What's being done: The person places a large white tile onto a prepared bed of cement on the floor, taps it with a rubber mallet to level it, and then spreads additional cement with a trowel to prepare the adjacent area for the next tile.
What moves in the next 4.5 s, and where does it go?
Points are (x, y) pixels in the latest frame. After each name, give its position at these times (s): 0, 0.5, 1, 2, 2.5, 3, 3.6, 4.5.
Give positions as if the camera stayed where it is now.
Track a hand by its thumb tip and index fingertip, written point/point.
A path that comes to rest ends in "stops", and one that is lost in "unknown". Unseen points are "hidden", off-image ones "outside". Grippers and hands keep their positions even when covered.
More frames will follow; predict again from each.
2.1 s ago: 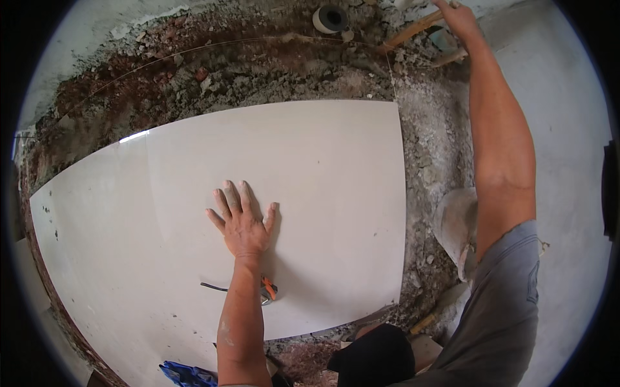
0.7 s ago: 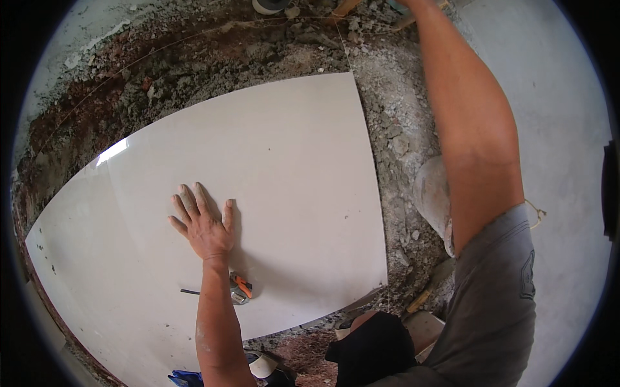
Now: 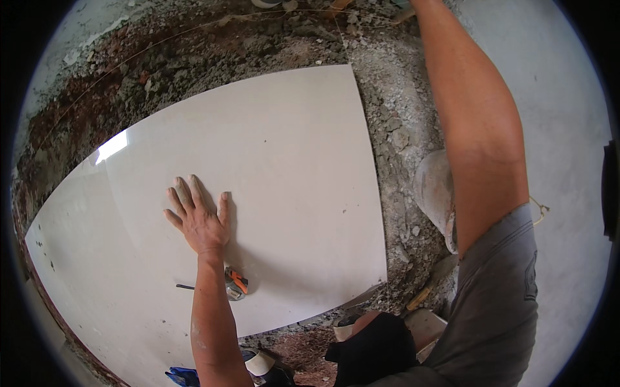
right hand: outside (305, 234)/(316, 185) (327, 309)/(336, 286) (386, 281)/(389, 276) (388, 278)/(391, 273) (398, 282)/(404, 278) (391, 271)/(395, 264) (388, 267)/(391, 260)

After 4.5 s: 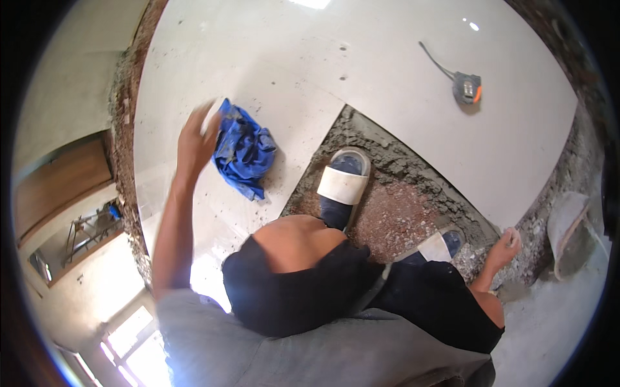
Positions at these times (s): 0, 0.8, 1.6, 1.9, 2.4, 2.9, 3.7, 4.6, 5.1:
rubber mallet with wooden handle: hidden hidden hidden (274, 308) (274, 308) (274, 308) (274, 308) (264, 309) (151, 178)
left hand: (218, 119)/(213, 106) (366, 80)/(350, 53) (360, 73)/(361, 43) (356, 80)/(365, 51) (343, 102)/(351, 80) (336, 140)/(338, 118) (296, 300)/(291, 302) (232, 290)/(229, 291) (82, 188)/(87, 176)
right hand: (509, 232)/(511, 231) (449, 292)/(452, 295) (364, 299)/(363, 299) (306, 260)/(305, 262) (367, 295)/(368, 295) (453, 304)/(452, 303) (539, 139)/(542, 137) (539, 111)/(545, 120) (301, 107)/(321, 116)

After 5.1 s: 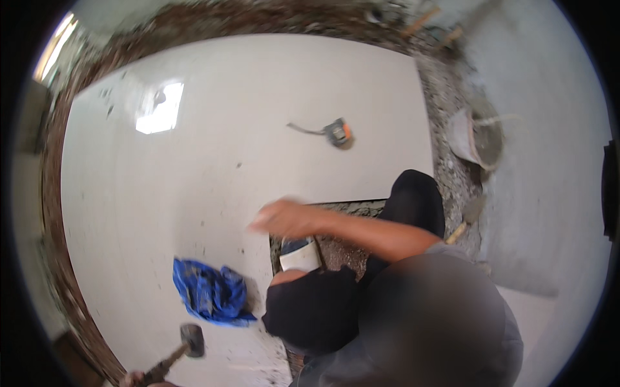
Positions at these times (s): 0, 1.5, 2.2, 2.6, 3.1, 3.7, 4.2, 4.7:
rubber mallet with wooden handle: (176, 354) (349, 149) (350, 120) (334, 114) (329, 116) (339, 128) (382, 54) (408, 51)
left hand: outside/(118, 382) (296, 150)/(268, 143) unknown
right hand: (251, 231)/(262, 228) (358, 187)/(365, 187) (353, 160)/(357, 158) (336, 145)/(343, 146) (334, 151)/(341, 154) (348, 162)/(356, 166) (369, 83)/(374, 88) (391, 74)/(393, 84)

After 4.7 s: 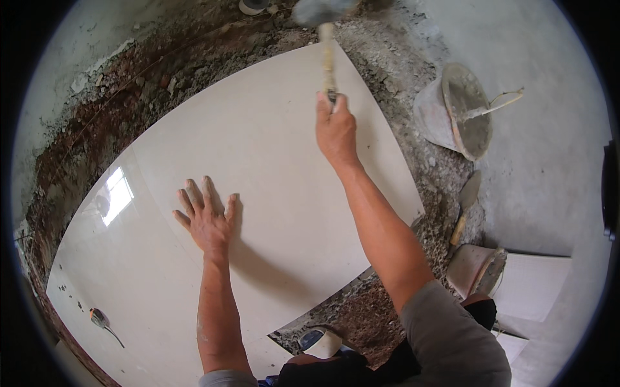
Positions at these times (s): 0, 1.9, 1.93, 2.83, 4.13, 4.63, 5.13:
rubber mallet with wooden handle: (327, 46) (277, 241) (275, 245) (306, 253) (307, 229) (316, 227) (316, 227)
pointed trowel with wooden handle: (464, 212) (464, 212) (464, 212) (464, 212) (464, 212) (464, 212) (481, 205)
right hand: (317, 102)/(326, 110) (316, 261)/(324, 256) (315, 265)/(323, 260) (349, 254)/(364, 241) (350, 227)/(347, 222) (455, 205)/(461, 202) (480, 202)/(481, 202)

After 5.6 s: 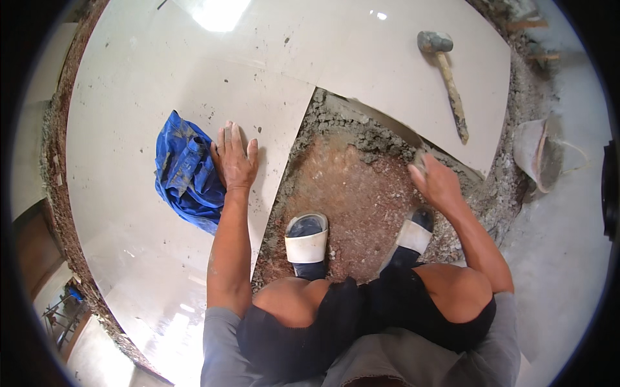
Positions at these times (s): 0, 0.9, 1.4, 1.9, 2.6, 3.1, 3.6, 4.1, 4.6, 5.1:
pointed trowel with wooden handle: (402, 134) (386, 131) (405, 170) (446, 163) (449, 167) (472, 187) (465, 206) (461, 188) (411, 140) (368, 119)
right hand: (415, 171)/(425, 164) (405, 169)/(416, 163) (422, 192)/(429, 185) (452, 184)/(458, 179) (454, 190)/(460, 187) (471, 209)/(476, 209) (466, 226)/(472, 224) (461, 216)/(466, 214) (421, 175)/(431, 172) (379, 154)/(393, 152)

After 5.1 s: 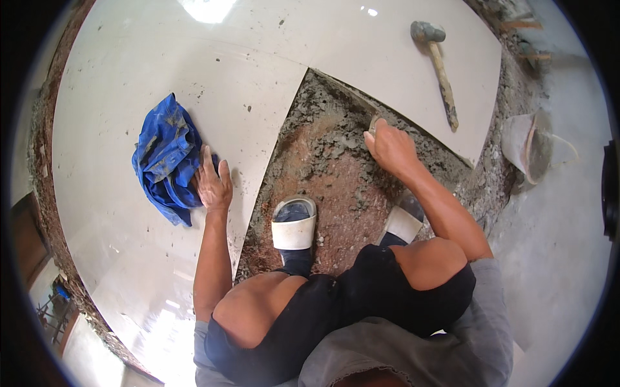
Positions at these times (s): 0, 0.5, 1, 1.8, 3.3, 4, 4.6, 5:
rubber mallet with wooden handle: (438, 63) (438, 63) (436, 59) (463, 124) (411, 43) (418, 51) (441, 179) (441, 168)
pointed trowel with wooden handle: (359, 102) (365, 160) (368, 211) stops
left hand: (223, 162)/(205, 147) (226, 148)/(214, 134) (300, 84)/(305, 68) (309, 76)/(302, 59) (345, 27)/(321, 1) (333, 14)/outside (378, 52)/(354, 24) unknown
right hand: (370, 137)/(383, 136) (381, 190)/(391, 185) (436, 126)/(448, 116) (466, 159)/(472, 155) outside (428, 75)/(434, 68) (452, 191)/(460, 188) (450, 187)/(458, 184)

